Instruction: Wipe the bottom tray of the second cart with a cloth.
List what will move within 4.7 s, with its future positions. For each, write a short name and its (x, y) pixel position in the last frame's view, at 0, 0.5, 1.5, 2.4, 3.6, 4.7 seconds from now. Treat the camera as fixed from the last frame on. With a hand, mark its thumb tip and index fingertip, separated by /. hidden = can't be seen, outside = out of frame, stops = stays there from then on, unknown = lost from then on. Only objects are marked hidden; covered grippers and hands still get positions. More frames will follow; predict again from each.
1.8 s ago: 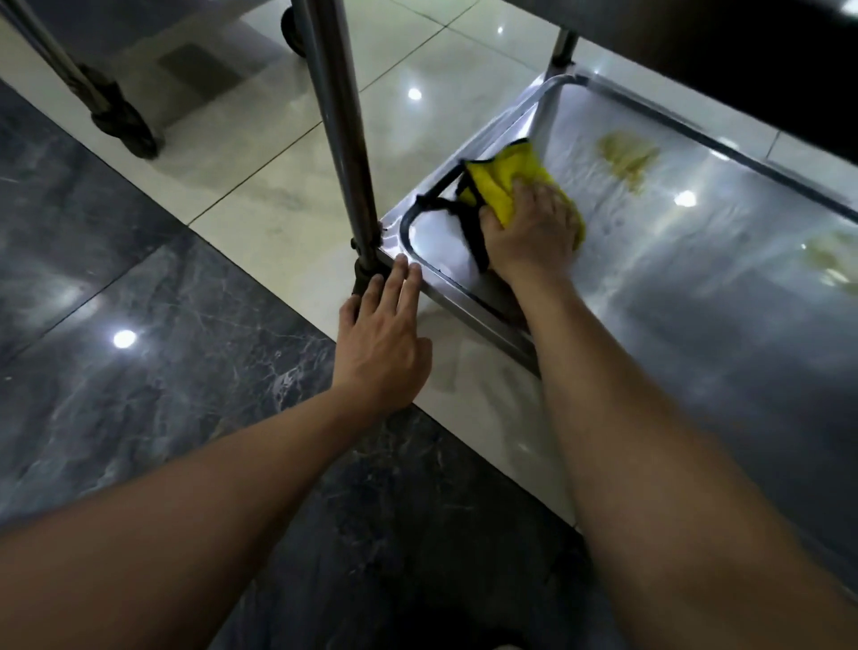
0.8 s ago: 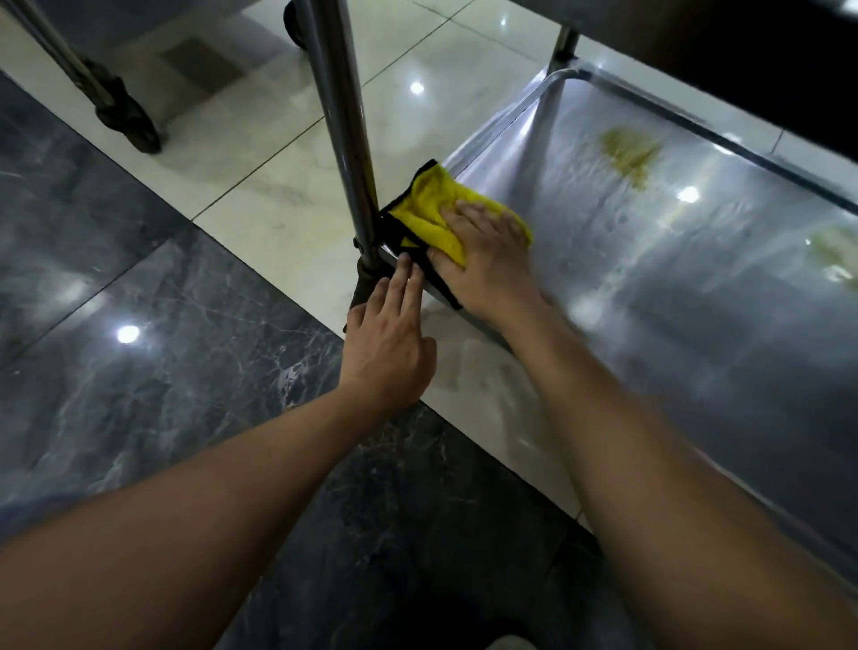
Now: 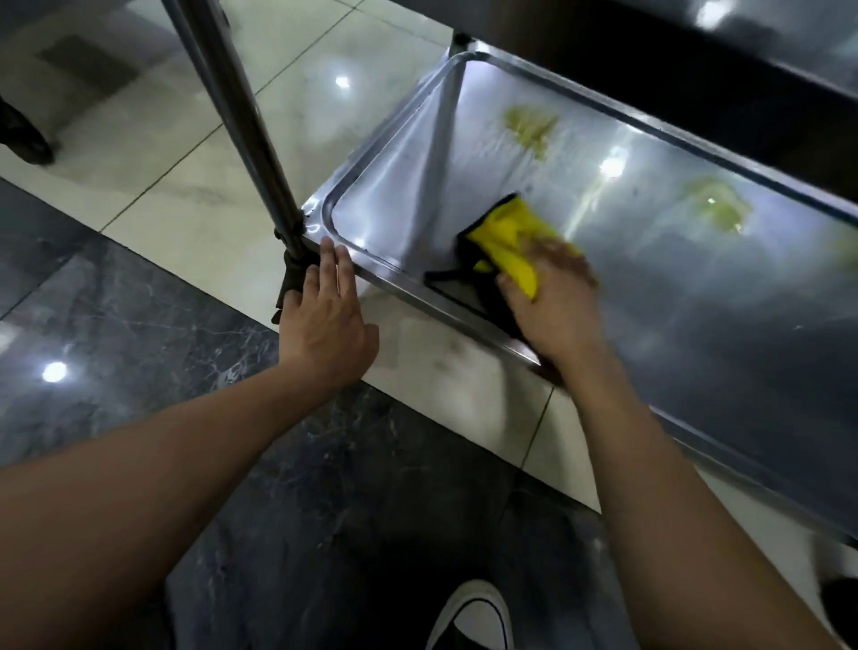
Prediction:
yellow cloth with black trim: (512, 249) (562, 267) (656, 353) outside (412, 189) hidden
left hand: (366, 319)/(337, 246) (497, 389)/(482, 311) (492, 396)/(482, 312) (631, 472)/(642, 395) (394, 300)/(367, 236) unknown
right hand: (513, 275)/(530, 241) (548, 291)/(577, 259) (635, 380)/(665, 350) outside (405, 222)/(422, 183) unknown

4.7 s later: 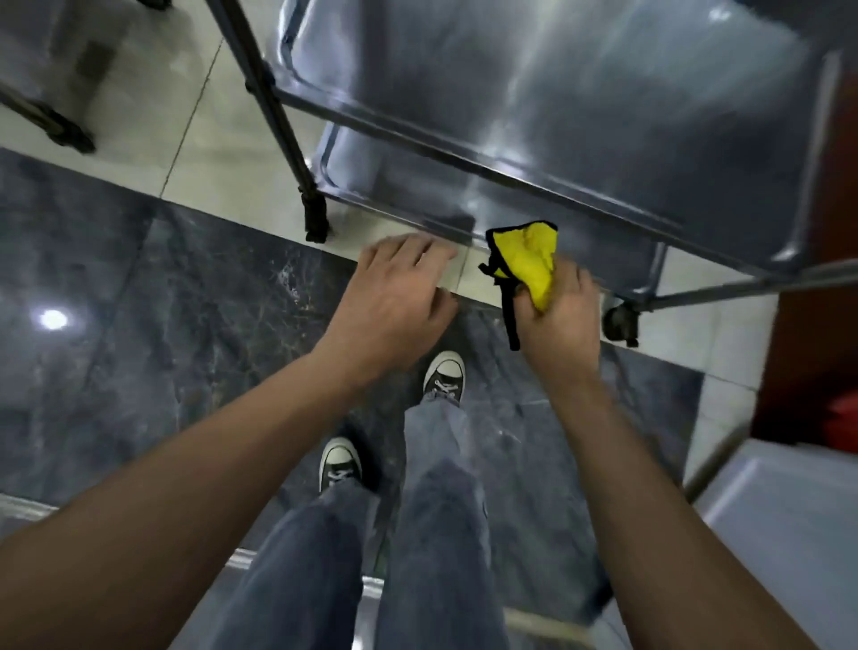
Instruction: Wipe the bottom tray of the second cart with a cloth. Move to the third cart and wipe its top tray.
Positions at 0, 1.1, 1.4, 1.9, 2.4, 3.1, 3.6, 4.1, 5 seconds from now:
yellow cloth with black trim: (524, 259) hidden hidden hidden outside outside outside outside outside

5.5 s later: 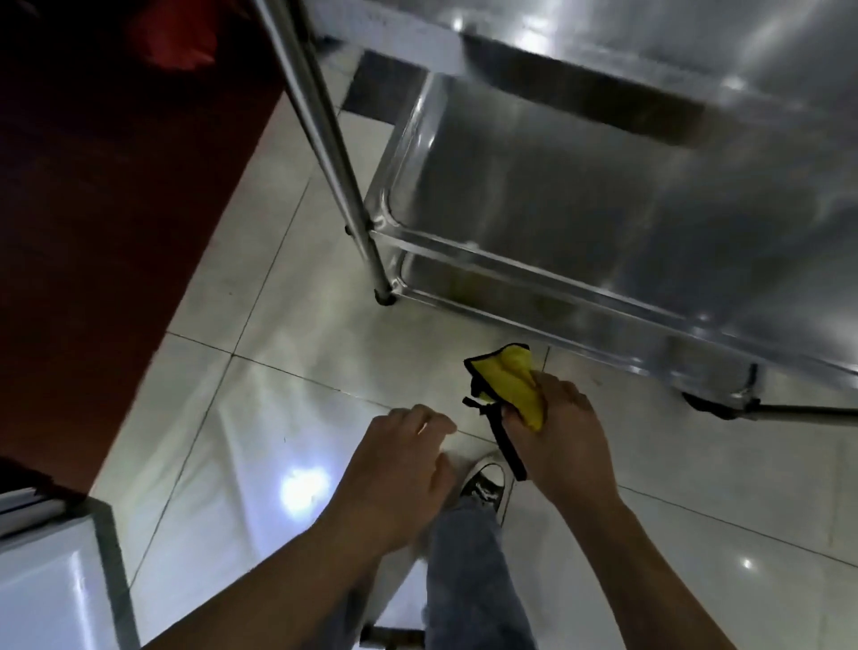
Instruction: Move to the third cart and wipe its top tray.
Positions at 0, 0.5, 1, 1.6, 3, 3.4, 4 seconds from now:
yellow cloth with black trim: (509, 385) (498, 308) (489, 285) (452, 269) (462, 283) (422, 239) (458, 285)
left hand: (448, 445)/(460, 416) (452, 364)/(453, 339) (417, 316)/(416, 283) (417, 324)/(408, 285) (413, 328)/(402, 291) stops
right hand: (505, 401)/(524, 375) (497, 320)/(509, 301) (484, 300)/(496, 280) (446, 275)/(455, 252) (454, 290)/(467, 269) (411, 259)/(418, 237) (451, 302)/(460, 281)

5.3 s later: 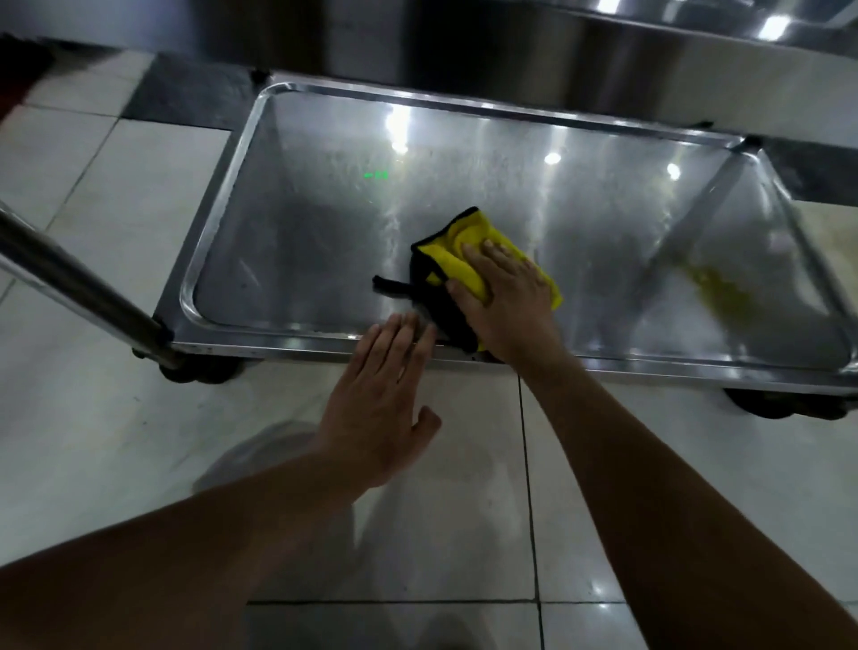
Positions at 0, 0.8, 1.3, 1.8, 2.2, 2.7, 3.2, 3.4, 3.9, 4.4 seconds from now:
yellow cloth with black trim: (476, 268) (470, 240) (540, 232) (529, 226) (607, 309) (620, 314) (628, 256) (742, 258) (801, 281) (792, 300)
left hand: (430, 410)/(426, 327) (424, 414)/(422, 332) (433, 413)/(427, 330) (421, 410)/(420, 328) (423, 411)/(416, 333) (574, 310)/(565, 277) (590, 316)/(563, 277) (589, 317)/(574, 283) (665, 346)/(658, 307) (666, 350)/(656, 311)
right hand: (453, 286)/(470, 250) (462, 265)/(472, 223) (506, 247)/(536, 222) (511, 244)/(530, 214) (594, 334)/(609, 296) (593, 341)/(607, 298) (610, 276)/(625, 242) (710, 264)/(733, 245) (765, 288)/(790, 270) (755, 306)/(786, 292)

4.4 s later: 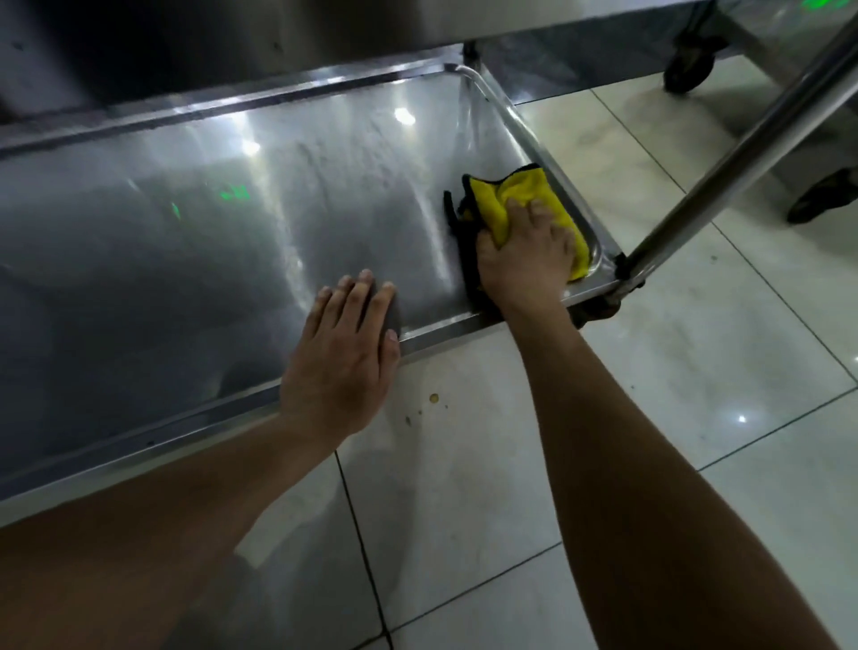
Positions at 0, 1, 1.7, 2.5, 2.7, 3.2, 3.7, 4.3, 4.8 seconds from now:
yellow cloth with black trim: (520, 217) (455, 259) (516, 202) (499, 273) (485, 270) (85, 376) outside (133, 359) (169, 338)
left hand: (386, 330)/(376, 287) (384, 329)/(352, 281) (386, 325)/(355, 276) (121, 449)/(108, 384) outside outside outside outside (170, 463)/(153, 397)
right hand: (487, 238)/(517, 209) (440, 290)/(460, 248) (490, 225)/(515, 197) (474, 301)/(506, 283) (468, 303)/(491, 307) (75, 424)/(110, 361) outside (144, 403)/(140, 354) (165, 381)/(174, 334)

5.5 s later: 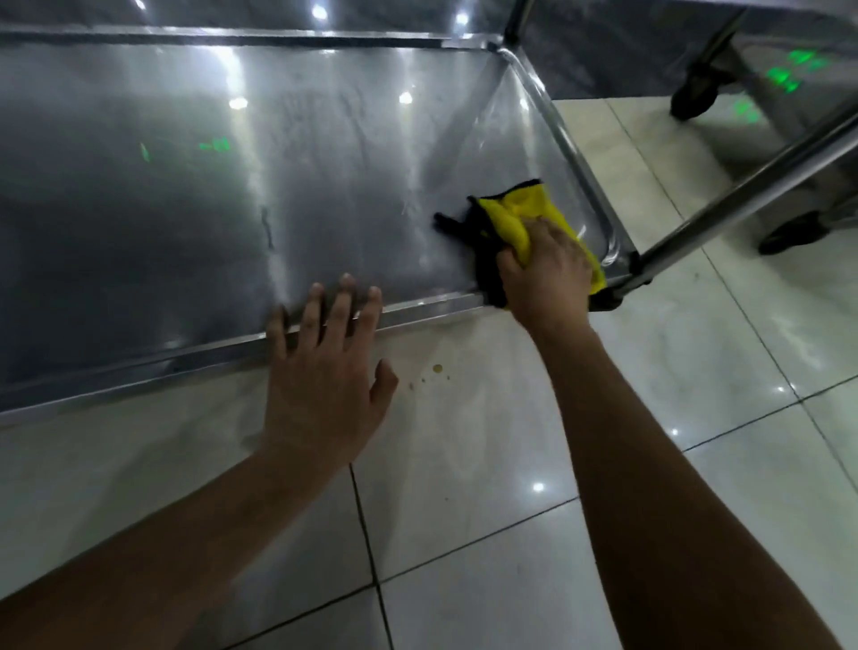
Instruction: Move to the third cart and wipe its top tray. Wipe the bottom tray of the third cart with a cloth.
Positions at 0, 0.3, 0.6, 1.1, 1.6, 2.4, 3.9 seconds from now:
yellow cloth with black trim: (526, 230) (552, 183) (357, 159) (527, 256) (623, 425) hidden hidden
left hand: (381, 362)/(364, 296) (394, 366)/(373, 297) (394, 364)/(371, 290) (397, 361)/(376, 287) (336, 614)/(368, 482) unknown
right hand: (518, 250)/(536, 234) (523, 193)/(545, 185) (351, 194)/(359, 156) (524, 276)/(540, 251) (633, 468)/(685, 409) unknown

